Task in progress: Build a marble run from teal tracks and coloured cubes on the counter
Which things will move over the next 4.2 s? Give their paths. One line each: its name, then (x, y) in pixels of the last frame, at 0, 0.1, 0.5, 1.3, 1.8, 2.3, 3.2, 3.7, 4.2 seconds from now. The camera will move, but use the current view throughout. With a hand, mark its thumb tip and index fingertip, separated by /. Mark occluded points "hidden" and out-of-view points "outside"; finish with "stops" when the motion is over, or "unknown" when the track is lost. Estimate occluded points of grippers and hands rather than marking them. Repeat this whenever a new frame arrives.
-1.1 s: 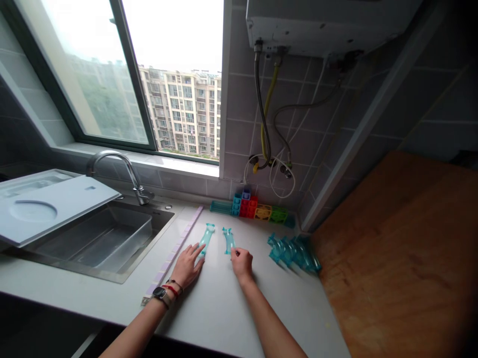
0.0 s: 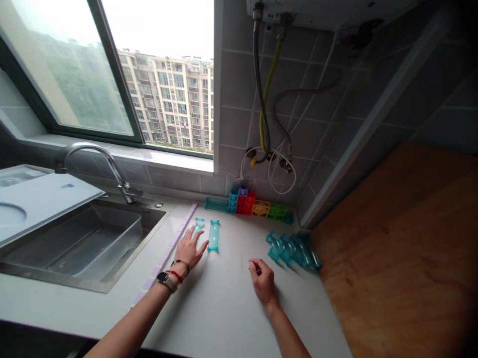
teal wavy track: (214, 236) (214, 236) (211, 229) (205, 233) stops
teal curved track: (275, 251) (275, 251) (275, 251) (275, 251) (275, 251) (272, 241) (246, 254) (238, 247) (220, 233)
teal curved track: (281, 247) (281, 247) (281, 247) (281, 247) (281, 247) (279, 242) (254, 246) (257, 240) (247, 248)
left hand: (207, 242)/(203, 232) (212, 237)/(206, 227) (210, 233)/(209, 226) (246, 258)/(251, 255) (246, 259)/(252, 259) (246, 257)/(251, 258) (250, 261)/(244, 239) (237, 250)/(240, 243) (227, 244)/(231, 244)
right hand: (252, 264)/(247, 264) (251, 264)/(246, 264) (251, 264)/(246, 265) (254, 260)/(248, 259) (259, 257)/(256, 256) (268, 247)/(268, 247) (258, 249)/(258, 248) (263, 246)/(263, 244) (255, 252)/(254, 250)

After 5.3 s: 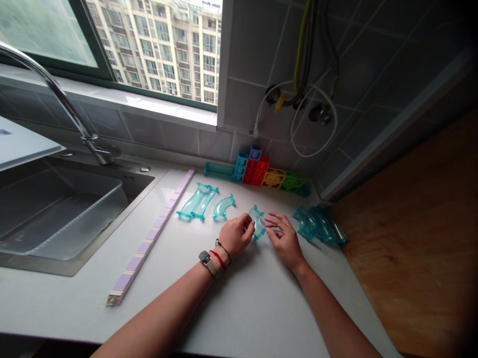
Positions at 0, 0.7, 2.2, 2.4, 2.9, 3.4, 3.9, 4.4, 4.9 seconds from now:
teal curved track: (258, 223) (240, 209) stops
teal curved track: (304, 221) (304, 221) (264, 225) (264, 224) (258, 199) (242, 198) stops
teal curved track: (311, 227) (311, 227) (271, 240) (270, 240) (261, 259) (259, 256) (260, 254) (258, 230) (270, 217)
left hand: (255, 223)/(253, 228) (251, 220)/(253, 217) (268, 232)/(262, 221) (268, 232)/(262, 229) (271, 248)/(264, 247) (271, 245)/(265, 244) (272, 243)/(264, 241) (268, 229)/(258, 217) (268, 234)/(258, 208)
right hand: (268, 228)/(263, 220) (263, 231)/(258, 228) (271, 228)/(267, 224) (271, 228)/(268, 225) (259, 201)/(253, 199) (240, 197)/(240, 195) (242, 195)/(237, 194) (273, 235)/(270, 221) (276, 229)/(277, 220)

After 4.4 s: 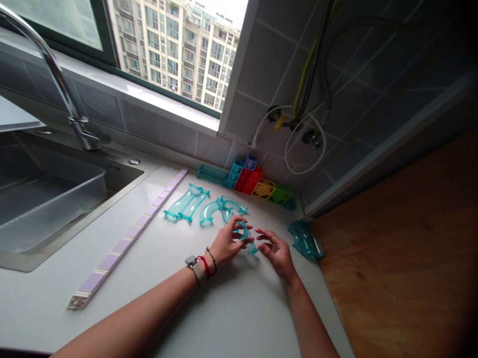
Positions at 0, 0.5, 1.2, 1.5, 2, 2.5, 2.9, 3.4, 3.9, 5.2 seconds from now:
teal curved track: (247, 238) (258, 226) (251, 220) (247, 218) stops
teal curved track: (300, 236) (300, 236) (300, 236) (300, 236) (299, 230) (280, 241) (266, 249) (269, 215) (263, 217) (263, 217)
teal curved track: (304, 242) (304, 242) (304, 242) (304, 242) (301, 238) (279, 249) (264, 259) (261, 264) (261, 249) (251, 234)
teal straight track: (314, 239) (314, 239) (314, 239) (314, 239) (314, 239) (314, 239) (314, 239) (314, 239) (314, 239) (318, 250)
teal straight track: (311, 243) (311, 243) (311, 243) (311, 243) (311, 243) (311, 243) (311, 243) (311, 243) (311, 243) (319, 256)
left hand: (256, 238)/(247, 225) (256, 242)/(248, 216) (254, 247)/(255, 249) (253, 246)/(255, 248) (253, 245)/(254, 248) (256, 248)/(255, 245) (257, 264)/(260, 237) (255, 264)/(256, 253) (257, 264)/(252, 252) (246, 248)/(243, 241)
right hand: (259, 244)/(258, 230) (262, 239)/(264, 230) (253, 229)/(256, 221) (251, 228)/(254, 218) (294, 240)/(294, 233) (287, 253)/(283, 249) (274, 263)/(272, 261) (274, 217)/(276, 215) (285, 242)/(281, 240) (304, 258)/(301, 252)

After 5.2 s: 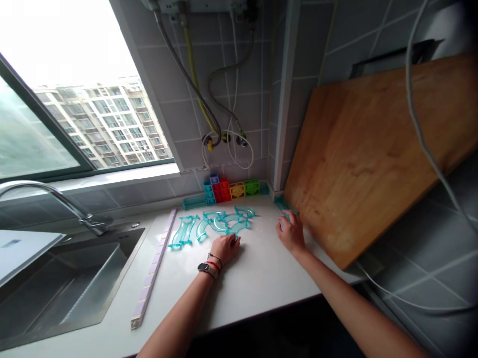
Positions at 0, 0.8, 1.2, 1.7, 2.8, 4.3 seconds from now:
teal straight track: (288, 213) (268, 223) (262, 237) (275, 213) (265, 212) (266, 212)
teal straight track: (286, 217) (269, 229) (263, 245) (252, 260) (256, 258) (266, 223)
left hand: (239, 240)/(235, 237) (251, 249)/(242, 238) (258, 250)/(249, 243) (243, 263)/(238, 259) (249, 270)/(250, 264) (292, 271)/(283, 271)
right hand: (280, 224)/(277, 221) (282, 222)/(280, 216) (275, 236)/(273, 234) (284, 213)/(285, 211) (274, 211)/(273, 211) (271, 217)/(271, 217)

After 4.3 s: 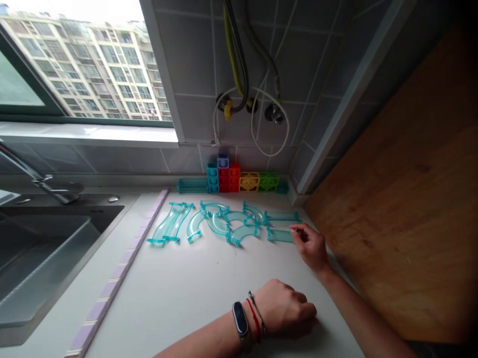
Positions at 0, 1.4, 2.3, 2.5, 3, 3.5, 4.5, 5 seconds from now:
small teal track piece: (283, 186) (285, 187) (308, 223) (305, 221) (310, 227) stops
purple cube: (223, 162) (223, 162) (223, 162) (223, 162) (223, 162) (223, 164) (251, 257) (253, 250)
left hand: (315, 323)/(301, 317) (304, 303)/(298, 303) (303, 302)/(300, 301) (305, 302)/(298, 301) (306, 302)/(301, 300) (307, 302)/(303, 299) (321, 330)/(310, 320) (324, 327)/(306, 323)
right hand: (293, 230)/(290, 229) (278, 192)/(279, 186) (307, 227)/(308, 221) (299, 213)/(296, 211) (233, 181)/(231, 167) (223, 172)/(223, 165) (248, 271)/(253, 263) (249, 260)/(251, 246)

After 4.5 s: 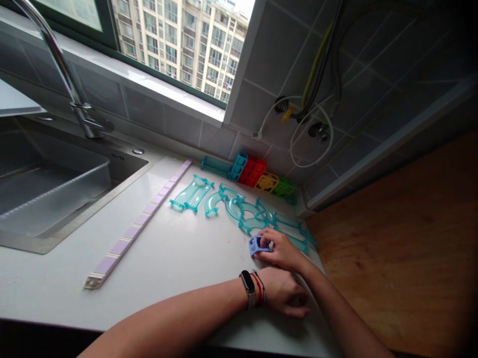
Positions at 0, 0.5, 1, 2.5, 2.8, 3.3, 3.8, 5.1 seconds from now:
teal straight track: (216, 167) (216, 167) (216, 167) (239, 275) (227, 299) (207, 245) (207, 231) (207, 231)
teal straight track: (217, 163) (217, 163) (217, 163) (247, 282) (262, 323) (297, 259) stops
left hand: (308, 318)/(298, 310) (313, 316)/(295, 310) (256, 193)/(243, 197) (250, 288)/(236, 285) (240, 321)/(217, 331) (210, 250)/(207, 244) (223, 236)/(228, 218) (260, 174)/(261, 164)
right hand: (256, 256)/(263, 251) (260, 247)/(264, 236) (277, 235)/(279, 248) (264, 299)/(260, 258) (273, 326)/(264, 300) (305, 266)/(295, 252) (296, 284)/(289, 284) (294, 280)/(289, 280)

